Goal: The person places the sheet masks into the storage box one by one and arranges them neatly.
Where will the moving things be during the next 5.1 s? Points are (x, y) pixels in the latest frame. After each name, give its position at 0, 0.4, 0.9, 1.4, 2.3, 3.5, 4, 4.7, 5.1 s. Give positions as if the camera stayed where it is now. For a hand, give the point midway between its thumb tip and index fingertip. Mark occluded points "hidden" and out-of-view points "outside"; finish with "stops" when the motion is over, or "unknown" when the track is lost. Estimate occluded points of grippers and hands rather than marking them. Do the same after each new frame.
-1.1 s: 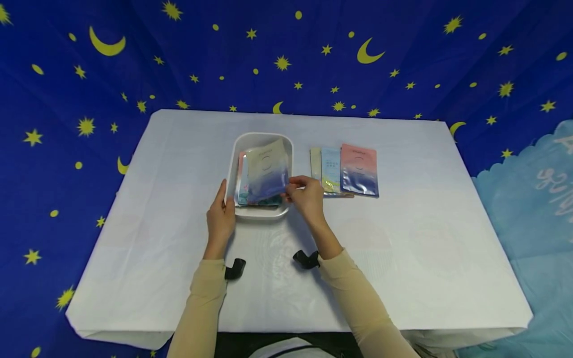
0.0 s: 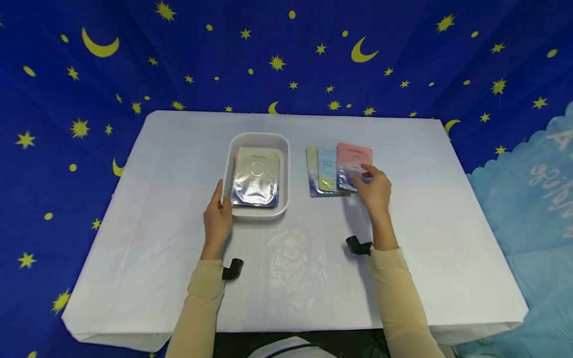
pink and blue sheet mask: (355, 168) (355, 168) (355, 168) (354, 169) (356, 167) (278, 155) (261, 168) (260, 177) (260, 177)
right hand: (355, 170) (371, 178) (368, 190) (368, 192) (373, 188) (299, 178) (278, 187) (290, 180) (332, 169)

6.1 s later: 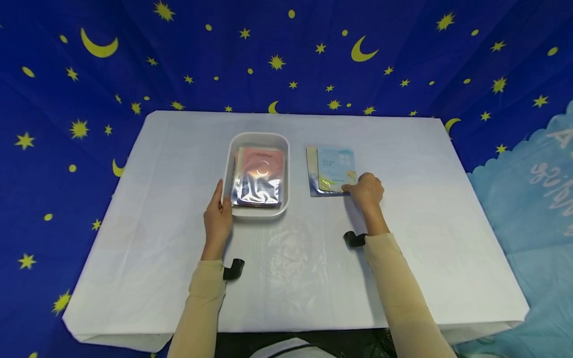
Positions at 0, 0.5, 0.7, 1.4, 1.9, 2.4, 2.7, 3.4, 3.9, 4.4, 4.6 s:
light blue sheet mask: (337, 170) (337, 170) (337, 169) (330, 158) (281, 162) (259, 169) (256, 177) stops
right hand: (350, 185) (354, 185) (356, 184) (349, 175) (300, 177) (274, 182) (272, 178) (320, 167) (342, 174) (340, 185) (340, 190)

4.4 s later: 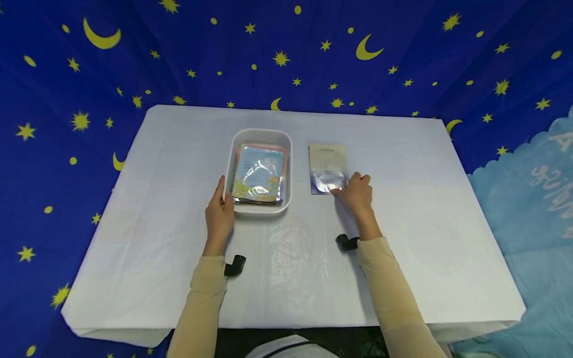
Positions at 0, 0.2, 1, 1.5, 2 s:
cream and blue sheet mask: (329, 169) (329, 169) (329, 170) (337, 156) hidden
right hand: (342, 184) (342, 188) (348, 185) (352, 176) unknown

